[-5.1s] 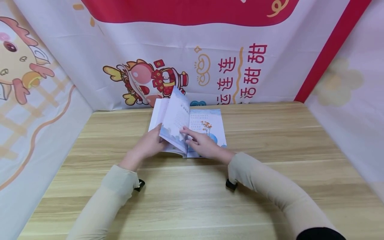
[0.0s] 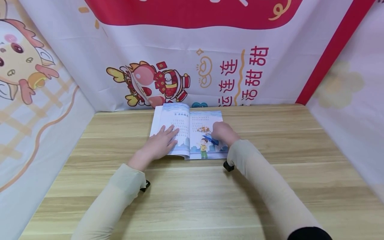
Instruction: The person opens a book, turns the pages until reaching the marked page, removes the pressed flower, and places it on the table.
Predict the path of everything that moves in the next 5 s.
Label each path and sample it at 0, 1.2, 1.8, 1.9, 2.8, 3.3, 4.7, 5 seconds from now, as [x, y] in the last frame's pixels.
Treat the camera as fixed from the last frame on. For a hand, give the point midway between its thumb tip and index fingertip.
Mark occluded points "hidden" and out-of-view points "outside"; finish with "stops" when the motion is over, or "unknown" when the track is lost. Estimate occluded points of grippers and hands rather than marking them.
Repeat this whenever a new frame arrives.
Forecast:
orange pressed flower: [204, 130] [209, 126] [212, 122] [213, 121] [233, 117] [241, 120] [243, 123] [243, 123]
right hand: [211, 134] [212, 129] [214, 126] [216, 125] [233, 121] [240, 124] [243, 127] [243, 126]

